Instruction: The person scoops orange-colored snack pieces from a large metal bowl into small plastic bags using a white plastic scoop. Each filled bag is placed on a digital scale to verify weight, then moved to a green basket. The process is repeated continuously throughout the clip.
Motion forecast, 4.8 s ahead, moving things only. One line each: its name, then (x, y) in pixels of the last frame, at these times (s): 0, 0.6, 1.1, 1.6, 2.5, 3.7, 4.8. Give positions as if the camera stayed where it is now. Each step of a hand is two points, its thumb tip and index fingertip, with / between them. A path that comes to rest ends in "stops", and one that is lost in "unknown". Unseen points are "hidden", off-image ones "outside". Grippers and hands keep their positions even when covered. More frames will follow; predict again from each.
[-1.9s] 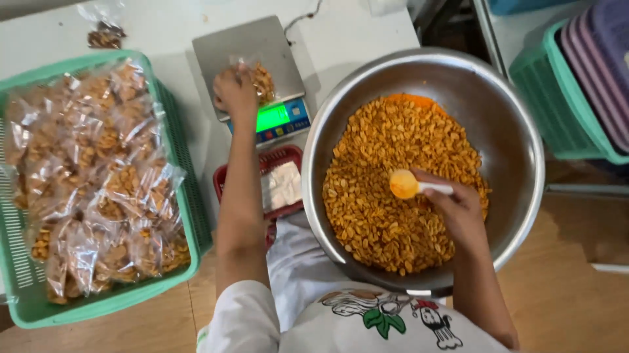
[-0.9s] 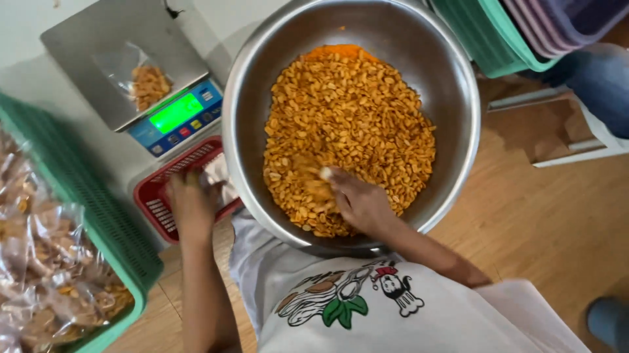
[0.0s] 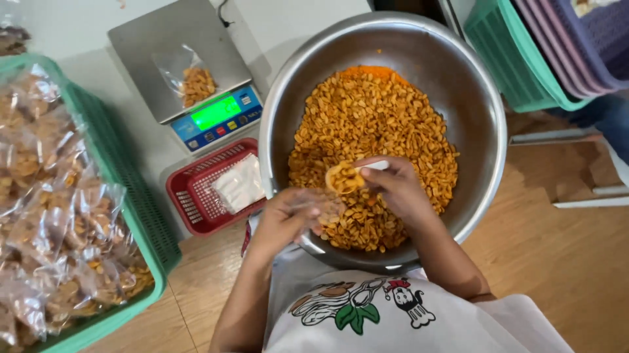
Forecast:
white plastic scoop: (349, 176) (339, 155) (341, 152) (346, 169) (399, 144) (348, 149) (363, 157)
small clear snack bag: (193, 81) (193, 81) (193, 81) (193, 81) (116, 37) (352, 200) (192, 80)
small clear snack bag: (322, 205) (320, 172) (328, 181) (326, 194) (187, 75) (187, 75) hidden
left hand: (317, 208)/(313, 192) (325, 175)/(326, 154) (343, 193)/(335, 161) (340, 210)/(332, 182) (99, 34)/(31, 21) (348, 175)/(365, 167) (166, 77)/(165, 74)
right hand: (362, 172)/(358, 163) (351, 167)/(351, 167) (364, 172)/(353, 166) (366, 177)/(354, 167) (408, 162)/(410, 145) (361, 147)/(357, 137) (379, 157)/(374, 146)

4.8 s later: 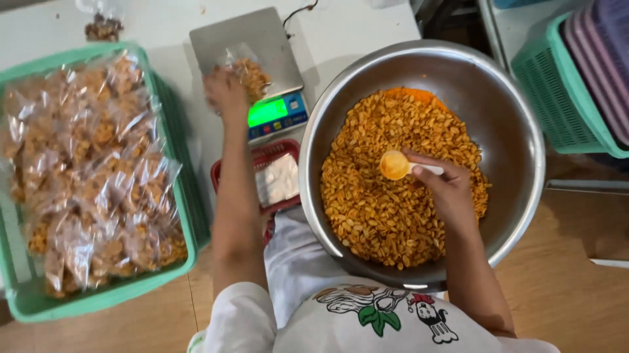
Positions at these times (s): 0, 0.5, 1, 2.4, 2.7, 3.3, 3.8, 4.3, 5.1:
white plastic scoop: (399, 166) (397, 162) (404, 142) (414, 124) (385, 177) (378, 196) (371, 178) (477, 151) (440, 145)
small clear snack bag: hidden (272, 93) (370, 202) (248, 74) (248, 74) (248, 74) (248, 74) (248, 74) (77, 190)
small clear snack bag: hidden hidden hidden hidden hidden (299, 190) (359, 210) (283, 94) (246, 80)
left hand: (228, 72)/(227, 70) (250, 94)/(262, 86) (385, 192)/(388, 185) (281, 176)/(264, 162) (269, 172)/(259, 166) (308, 185)/(310, 191) (366, 205)/(362, 180) (260, 89)/(234, 69) (80, 181)/(55, 192)
right hand: (414, 168)/(411, 157) (410, 168)/(407, 156) (415, 168)/(411, 161) (425, 138)/(425, 150) (443, 128)/(442, 124) (385, 195)/(381, 191) (396, 193)/(376, 184) (483, 172)/(490, 161) (451, 158)/(451, 147)

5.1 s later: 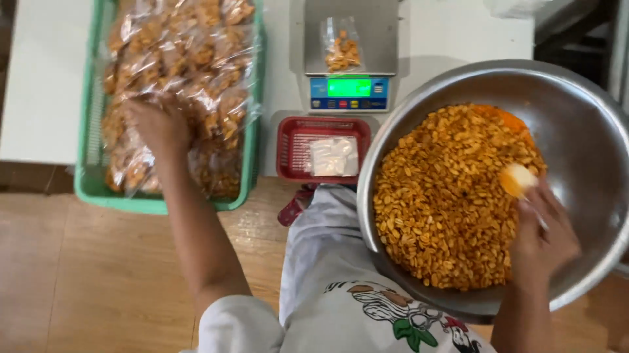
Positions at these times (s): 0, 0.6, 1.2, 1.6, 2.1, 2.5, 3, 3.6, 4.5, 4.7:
white plastic scoop: (520, 182) (428, 203) (461, 198) (459, 158) (453, 183) (503, 203) (502, 189) (508, 181) (430, 183) (445, 190)
small clear snack bag: (342, 47) (342, 47) (342, 47) (342, 47) (342, 47) (342, 47) (360, 35) (418, 208) (353, 44) (353, 44)
small clear snack bag: hidden hidden (412, 221) (413, 194) (415, 198) (363, 96) (358, 82) (348, 54) (356, 156) (389, 210)
left hand: (162, 96)/(137, 98) (318, 152)/(311, 140) (410, 218)/(412, 215) (418, 213)/(433, 186) (432, 229)/(428, 190) (342, 74)/(317, 47) (327, 28)/(327, 26) (439, 197)/(451, 198) (339, 128)/(368, 137) (393, 222)/(412, 178)
right hand: (527, 200)/(532, 188) (427, 205)/(424, 198) (481, 202)/(480, 189) (472, 189)/(466, 166) (470, 203)/(466, 188) (523, 215)/(524, 205) (512, 208)/(514, 195) (511, 204)/(515, 193) (445, 190)/(437, 177) (455, 210)/(452, 194)

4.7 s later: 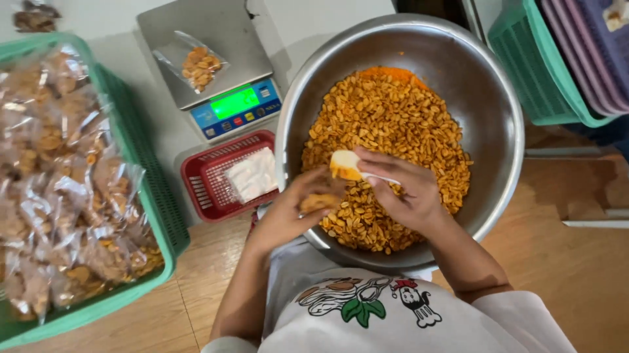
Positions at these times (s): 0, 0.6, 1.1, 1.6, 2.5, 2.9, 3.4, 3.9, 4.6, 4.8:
white plastic scoop: (349, 166) (417, 153) (424, 146) (315, 146) (358, 176) (338, 170) (349, 174) (411, 156) (386, 151) (316, 154)
small clear snack bag: (197, 65) (25, 121) outside hidden hidden hidden hidden hidden hidden hidden
small clear snack bag: (319, 201) (202, 62) (200, 63) (200, 63) (200, 63) (200, 63) (200, 63) hidden hidden hidden
small clear snack bag: hidden hidden hidden hidden (332, 202) (324, 189) (328, 202) (222, 74) (203, 71) (203, 71)
left hand: (326, 211)/(323, 163) (184, 58)/(179, 56) outside (235, 170)/(227, 155) (324, 202)/(327, 203) (334, 199)/(334, 168) (346, 217)/(336, 187) (200, 64)/(208, 62) (141, 215)/(134, 217) (221, 177)/(216, 164)
right hand: (365, 180)/(356, 167) (434, 164)/(433, 152) (438, 156)/(441, 142) (330, 154)/(320, 153) (372, 170)/(368, 162) (369, 177)/(352, 169) (367, 181)/(358, 173) (430, 162)/(429, 153) (401, 156)/(398, 148) (342, 156)/(335, 154)

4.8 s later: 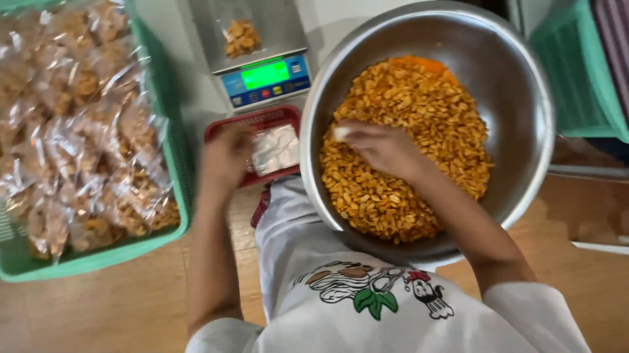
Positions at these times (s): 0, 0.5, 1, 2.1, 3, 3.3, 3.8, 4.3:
white plastic scoop: (340, 133) (375, 182) (392, 160) (445, 141) (377, 175) (376, 174) (369, 161) (440, 128)
small clear snack bag: hidden (266, 132) (355, 186) (239, 36) stops
small clear snack bag: hidden hidden hidden hidden hidden (270, 148) (351, 188) (365, 144)
left hand: (243, 145)/(239, 131) (256, 146)/(245, 137) (358, 190)/(359, 183) unknown
right hand: (366, 138)/(359, 135) (385, 176)/(382, 172) (408, 160)/(405, 147) (457, 158)/(466, 143) (387, 178)/(378, 176) (388, 169)/(384, 162) (399, 177)/(383, 170) (444, 152)/(445, 143)

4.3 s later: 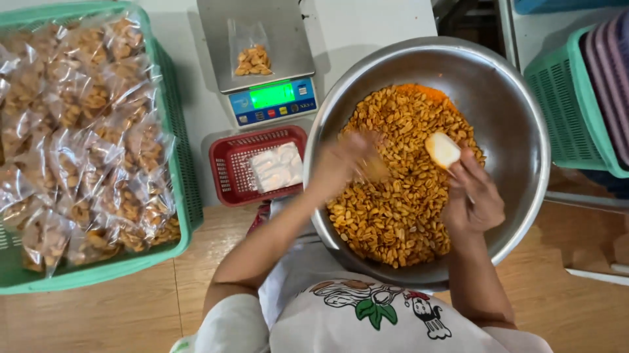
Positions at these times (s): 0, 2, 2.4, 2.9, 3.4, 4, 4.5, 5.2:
white plastic scoop: (444, 152) (439, 172) (396, 151) (373, 189) (381, 188) (386, 161) (478, 167) (416, 148)
small clear snack bag: (252, 55) (252, 55) (252, 55) (252, 55) (252, 55) (252, 55) (300, 107) (384, 198)
small clear snack bag: hidden hidden hidden hidden (326, 184) (367, 177) (254, 44) (268, 47)
right hand: (448, 176)/(449, 167) (449, 186)/(449, 176) (408, 171)/(405, 163) (383, 194)/(376, 194) (397, 184)/(394, 178) (416, 188)/(401, 182) (482, 190)/(490, 180) (425, 160)/(426, 148)

